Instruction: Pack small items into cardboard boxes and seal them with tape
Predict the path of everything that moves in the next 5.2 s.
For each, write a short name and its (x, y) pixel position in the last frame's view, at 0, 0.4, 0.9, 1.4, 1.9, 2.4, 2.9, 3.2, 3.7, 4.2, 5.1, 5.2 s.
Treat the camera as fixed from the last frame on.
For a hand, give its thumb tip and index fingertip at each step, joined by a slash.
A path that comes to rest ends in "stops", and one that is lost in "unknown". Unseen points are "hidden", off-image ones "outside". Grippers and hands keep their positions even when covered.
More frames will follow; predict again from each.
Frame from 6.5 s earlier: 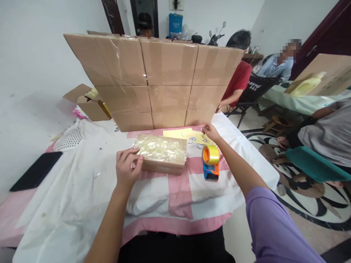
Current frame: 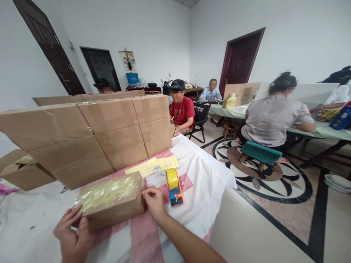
taped cardboard box: (110, 200) (110, 200) (110, 200) (110, 200) (110, 200) (103, 200) (151, 148) (194, 144) (184, 140) (176, 132) stops
cardboard box with tape-covered flaps: (26, 172) (26, 172) (26, 172) (26, 172) (26, 172) (26, 172) (26, 172) (26, 172) (26, 172) (26, 172) (16, 165) (15, 164)
small white sticker: (143, 191) (143, 190) hidden hidden hidden hidden hidden hidden hidden (179, 145) hidden hidden
left hand: (88, 216)/(86, 214) (87, 218)/(82, 214) (86, 219)/(80, 215) (86, 220)/(80, 216) (85, 220)/(80, 216) (81, 221)/(72, 217) (134, 155)/(130, 150) (181, 136)/(183, 139) (147, 166)/(152, 164) (35, 260)/(44, 253) unknown
right hand: (142, 191)/(141, 195) (142, 191)/(142, 191) (145, 192)/(142, 192) (144, 197)/(139, 194) (142, 197)/(139, 196) (129, 211)/(131, 194) (171, 173)/(173, 160) unknown

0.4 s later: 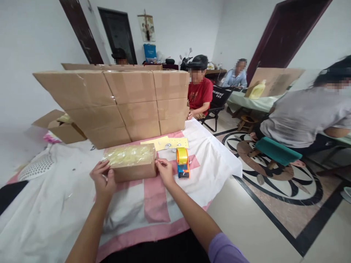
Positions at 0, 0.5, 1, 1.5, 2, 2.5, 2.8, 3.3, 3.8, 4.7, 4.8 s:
taped cardboard box: (129, 161) (129, 161) (129, 161) (129, 161) (125, 161) (169, 123) (209, 129) (198, 124) (192, 114) stops
cardboard box with tape-covered flaps: (63, 128) (63, 128) (63, 128) (63, 128) (63, 128) (63, 128) (63, 128) (63, 128) (63, 128) (39, 118) (38, 117)
small white sticker: (156, 161) hidden hidden hidden hidden hidden hidden hidden (194, 127) hidden hidden
left hand: (113, 171)/(109, 167) (112, 171)/(108, 168) (112, 172)/(109, 168) (112, 172)/(108, 168) (109, 172)/(103, 168) (154, 127)/(151, 122) (198, 118)/(198, 122) (162, 141)/(166, 140) (81, 189)/(85, 187) unknown
right hand: (156, 161)/(156, 161) (158, 163)/(155, 162) (157, 166)/(152, 163) (155, 166)/(152, 164) (144, 174)/(146, 161) (185, 150)/(188, 139) unknown

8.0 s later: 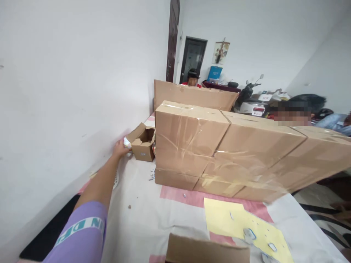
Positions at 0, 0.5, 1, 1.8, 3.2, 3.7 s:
cardboard box with tape-covered flaps: (207, 252) (207, 252) outside outside outside outside
pink and white wipes pack: (127, 143) (124, 145) (100, 176) outside outside outside
left hand: (132, 149)/(124, 140) (127, 149)/(117, 140) (102, 159)/(102, 135) outside outside outside

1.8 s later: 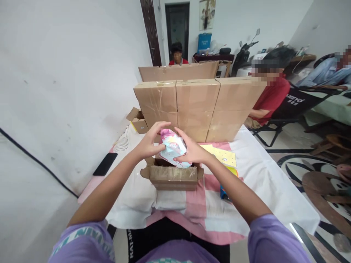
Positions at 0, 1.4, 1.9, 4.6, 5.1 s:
pink and white wipes pack: (174, 148) (164, 171) (172, 172) stops
left hand: (169, 145)/(172, 126) (164, 189)/(168, 189) (163, 191)/(167, 190) (153, 176)/(157, 168) (158, 167)/(151, 154)
right hand: (174, 160)/(174, 126) (172, 179)/(160, 162) (181, 164)/(177, 156) (195, 182)/(188, 174) (192, 173)/(194, 156)

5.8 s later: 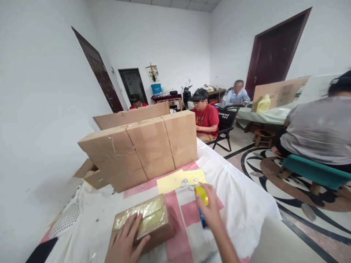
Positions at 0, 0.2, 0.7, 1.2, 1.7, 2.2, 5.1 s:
orange and blue tape dispenser: (202, 203) (204, 206) (200, 214) (190, 221) (191, 213) (198, 208) (197, 195)
strip of clear tape: hidden hidden hidden hidden (193, 245) (196, 256) hidden
left hand: (143, 235)/(141, 216) (143, 234)/(139, 215) (160, 235)/(160, 225) (189, 237)/(188, 230) (191, 243)/(196, 255) (195, 244)/outside unknown
right hand: (197, 195)/(197, 184) (205, 193)/(205, 186) (197, 206)/(194, 206) (197, 212)/(191, 226) (197, 206)/(192, 217) (208, 193)/(201, 201) (198, 184)/(198, 186)

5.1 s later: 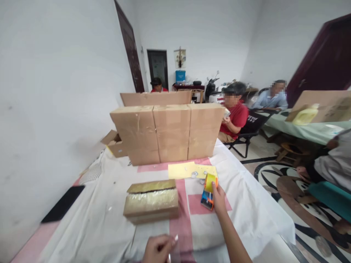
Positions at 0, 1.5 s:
orange and blue tape dispenser: (210, 191) (194, 188)
right hand: (212, 181)/(210, 182) (154, 189)/(155, 191)

